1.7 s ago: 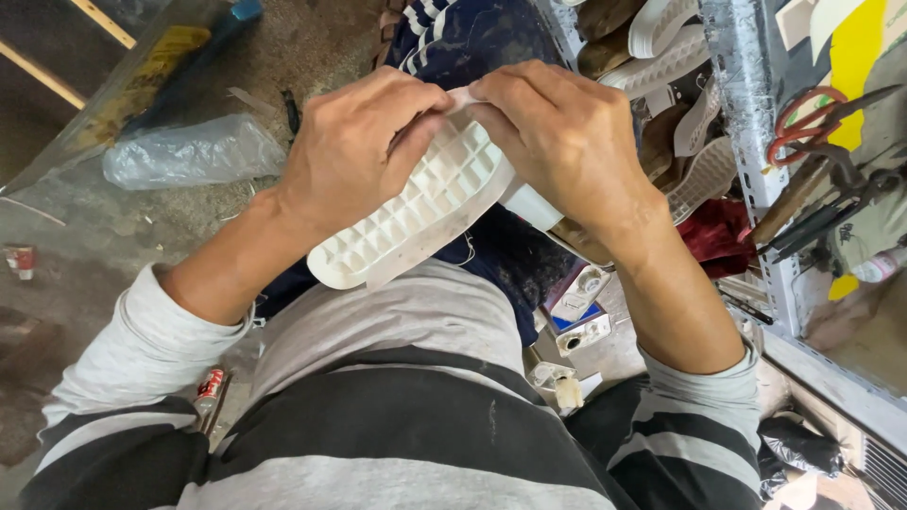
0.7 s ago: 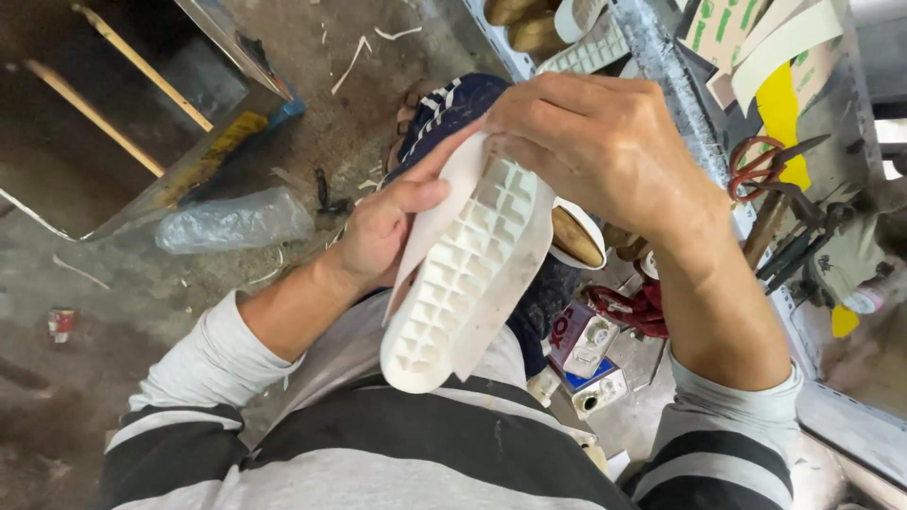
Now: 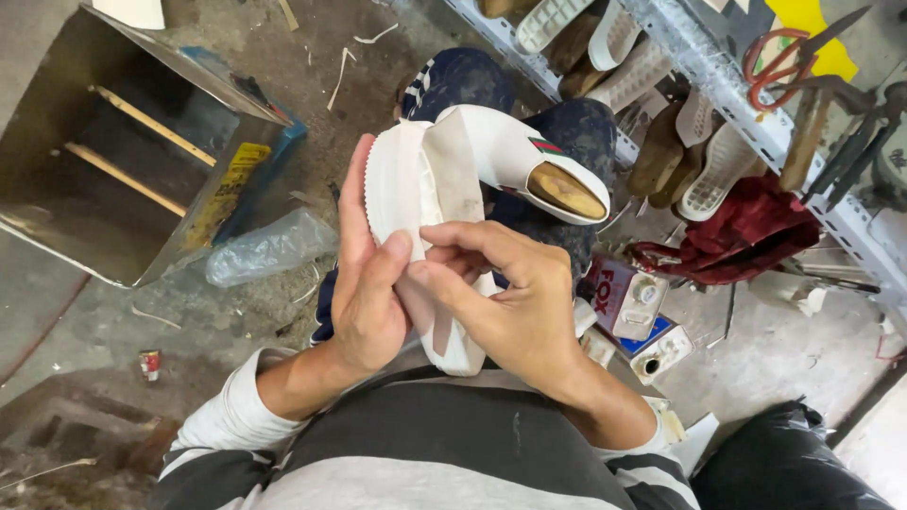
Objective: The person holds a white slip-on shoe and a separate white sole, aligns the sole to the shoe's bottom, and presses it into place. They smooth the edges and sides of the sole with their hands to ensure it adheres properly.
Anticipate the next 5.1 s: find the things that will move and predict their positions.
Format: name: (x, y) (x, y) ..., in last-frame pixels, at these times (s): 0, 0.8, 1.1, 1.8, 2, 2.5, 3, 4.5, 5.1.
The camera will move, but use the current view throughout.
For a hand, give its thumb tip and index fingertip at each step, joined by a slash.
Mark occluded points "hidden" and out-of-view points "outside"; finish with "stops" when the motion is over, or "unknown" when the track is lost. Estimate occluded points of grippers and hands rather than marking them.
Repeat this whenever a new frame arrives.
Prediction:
white rubber sole with liner strips: (432, 234) (424, 225) (397, 162) (388, 141) (381, 152) (402, 187) (420, 211) (450, 207) (472, 197)
left hand: (397, 233)/(365, 139) (409, 172)/(376, 100) (351, 116)/(314, 87) (327, 107)/(269, 84) (335, 107)/(269, 75) (373, 131)/(333, 84) (402, 157)/(367, 99) (439, 170)/(415, 102) (446, 153)/(448, 98)
right hand: (418, 264)/(420, 237) (466, 262)/(470, 249) (386, 251)/(413, 236) (422, 190)/(397, 178) (435, 202)/(411, 192) (443, 244)/(425, 230) (446, 285)/(435, 264) (435, 266)/(433, 238) (445, 272)/(445, 213)

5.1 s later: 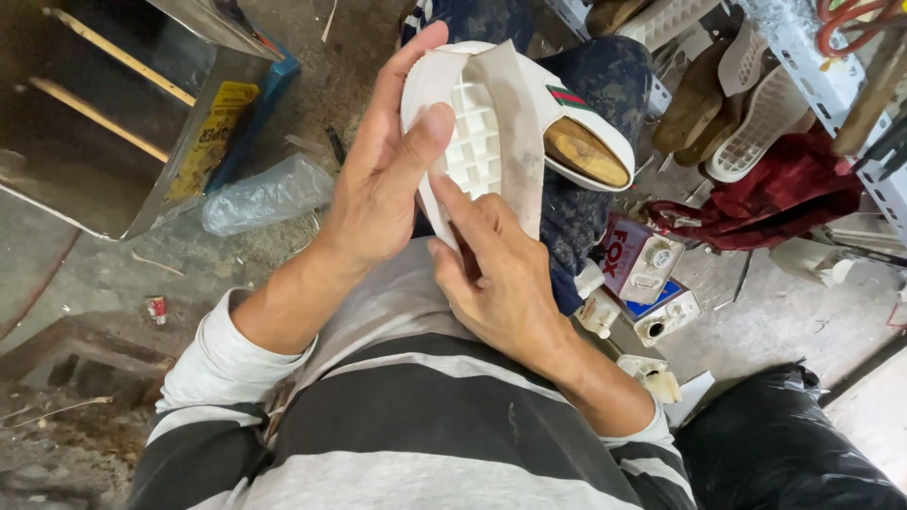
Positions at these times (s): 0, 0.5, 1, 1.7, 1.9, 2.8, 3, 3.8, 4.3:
white rubber sole with liner strips: (472, 163) (498, 164) (478, 161) (495, 158) (490, 128) (398, 124) (397, 125) (412, 124) (403, 126)
left hand: (438, 112)/(445, 35) (470, 148)/(461, 27) (419, 133)/(412, 27) (448, 73)/(438, 77) (443, 18)/(430, 20) (366, 67)/(361, 60) (369, 70)/(363, 71) (373, 64)/(363, 58) (368, 56)/(359, 57)
right hand: (440, 245)/(441, 179) (435, 260)/(448, 208) (417, 262)/(429, 201) (413, 250)/(438, 174) (428, 231)/(440, 150) outside/(383, 10) (370, 19)/(383, 26) outside (376, 2)/(389, 26)

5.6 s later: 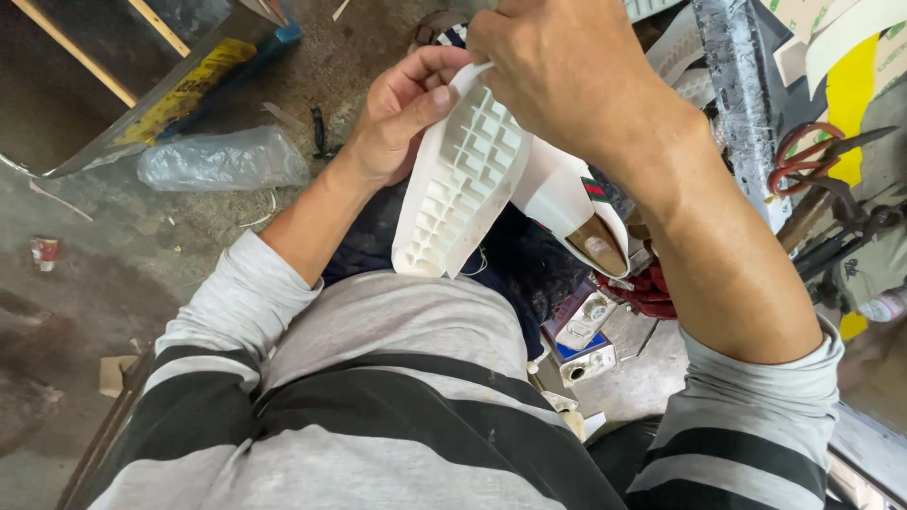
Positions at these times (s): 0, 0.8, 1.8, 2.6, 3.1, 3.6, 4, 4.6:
white rubber sole with liner strips: (465, 173) (458, 310) (454, 314) (463, 311) (482, 315) (481, 300) (482, 310) (490, 306)
left hand: (450, 94)/(467, 61) (433, 207)/(511, 141) (413, 244)/(491, 184) (424, 243)/(479, 160) (514, 347)/(515, 171) (530, 313)/(529, 161) (511, 296)/(534, 174) (518, 280)/(549, 179)
right hand: (516, 51)/(518, 68) (467, 178)/(448, 170) (521, 208)/(541, 212) (531, 273)/(539, 251) (434, 330)/(443, 272) (436, 319)/(463, 264) (479, 309)/(502, 243) (477, 283)/(533, 217)

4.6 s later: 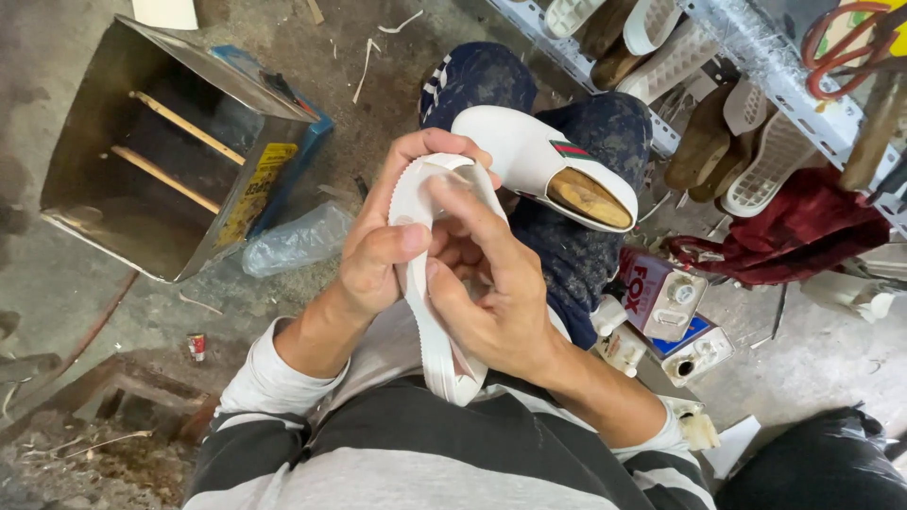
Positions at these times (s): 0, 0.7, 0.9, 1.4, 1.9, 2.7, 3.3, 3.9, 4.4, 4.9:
white rubber sole with liner strips: (437, 272) (471, 272) (455, 251) (398, 140) (380, 104) (380, 107) (386, 118) (387, 138) (536, 267) (571, 251)
white slip-on shoe with green and red stripe: (543, 163) (543, 163) (543, 163) (607, 135) (464, 159) (465, 162) (450, 141) (469, 158) (567, 184) (593, 166)
left hand: (425, 235)/(459, 152) (463, 216)/(510, 152) (431, 196)/(473, 126) (349, 116)/(370, 29) (360, 83)/(386, 9) (366, 88)/(400, 14) (426, 146)/(407, 27) (449, 163)/(391, 61) (549, 288)/(515, 161) (583, 269)/(563, 155)
right hand: (438, 260)/(449, 187) (502, 133)/(500, 150) (498, 213)/(509, 112) (594, 207)/(639, 142) (474, 233)/(522, 162) (476, 232)/(524, 160) (472, 234)/(518, 162) (508, 245)/(535, 164) (563, 85)/(540, 141) (627, 298)/(690, 187)

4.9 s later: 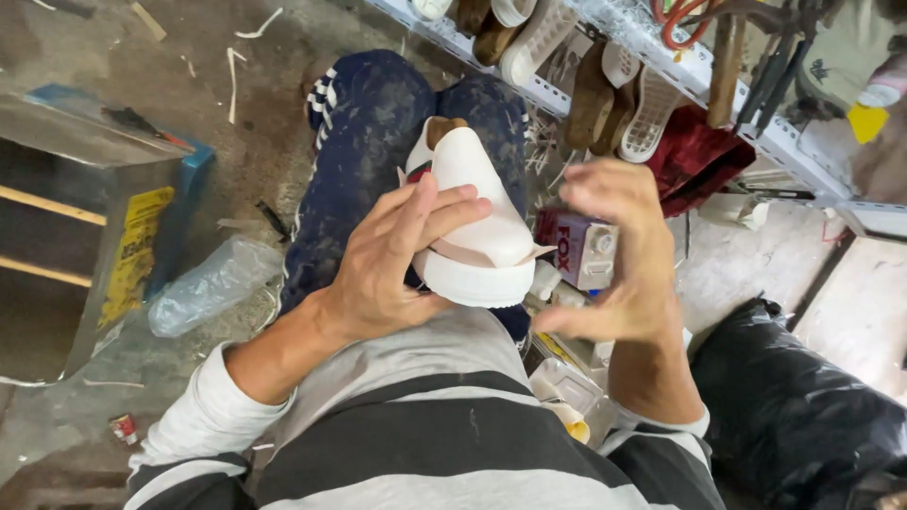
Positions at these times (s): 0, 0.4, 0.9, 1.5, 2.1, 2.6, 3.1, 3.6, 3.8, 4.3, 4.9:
white rubber sole with liner strips: (468, 276) (495, 255) (499, 256) (486, 248) (484, 258) (466, 265) (457, 267) (462, 277) (468, 273) (470, 273) (456, 269)
white slip-on shoe with green and red stripe: (463, 191) (488, 177) (481, 171) (474, 170) (471, 174) (465, 185) (456, 183) (460, 187) (465, 184) (461, 184) (452, 178)
left hand: (488, 283)/(429, 188) (540, 260)/(511, 173) (524, 242)/(518, 178) (521, 246)/(477, 157) (504, 243)/(489, 175) (494, 261)/(464, 185) (469, 251)/(438, 186) (467, 260)/(450, 200) (480, 257)/(460, 195) (451, 241)/(496, 218) (430, 244)/(471, 218)
right hand: (533, 309)/(564, 190) (529, 274)/(574, 247) (545, 265)/(582, 255) (518, 274)/(578, 196) (534, 266)/(560, 255) (490, 269)/(529, 259) (491, 287)/(577, 261) (496, 307)/(531, 258) (496, 294)/(538, 269) (493, 279)/(538, 270) (468, 297)/(578, 197)

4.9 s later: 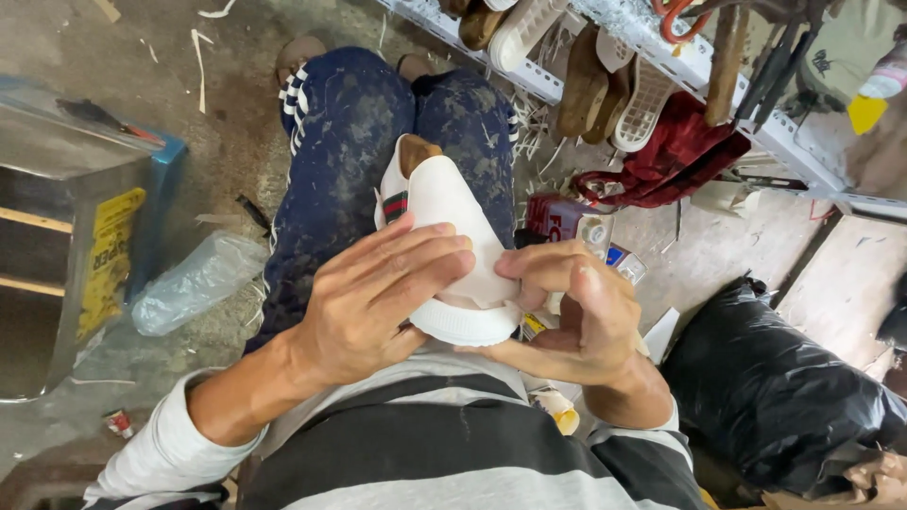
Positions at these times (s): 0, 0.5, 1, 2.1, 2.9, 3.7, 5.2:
white rubber sole with liner strips: (451, 317) (440, 326) (435, 338) (345, 264) (431, 226) (439, 254) (426, 202)
white slip-on shoe with green and red stripe: (445, 220) (438, 225) (434, 228) (346, 203) (399, 187) (407, 196) (412, 165)
left hand: (422, 281)/(466, 260) (433, 294)/(449, 267) (435, 322)/(437, 274) (276, 320)/(213, 268) (407, 290)/(376, 231) (425, 98)/(448, 127) (400, 285)/(375, 221)
right hand: (464, 337)/(585, 269) (439, 353)/(489, 285) (435, 370)/(537, 246) (504, 205)/(477, 150) (430, 234)/(448, 132) (481, 200)/(472, 200) (425, 213)/(452, 121)

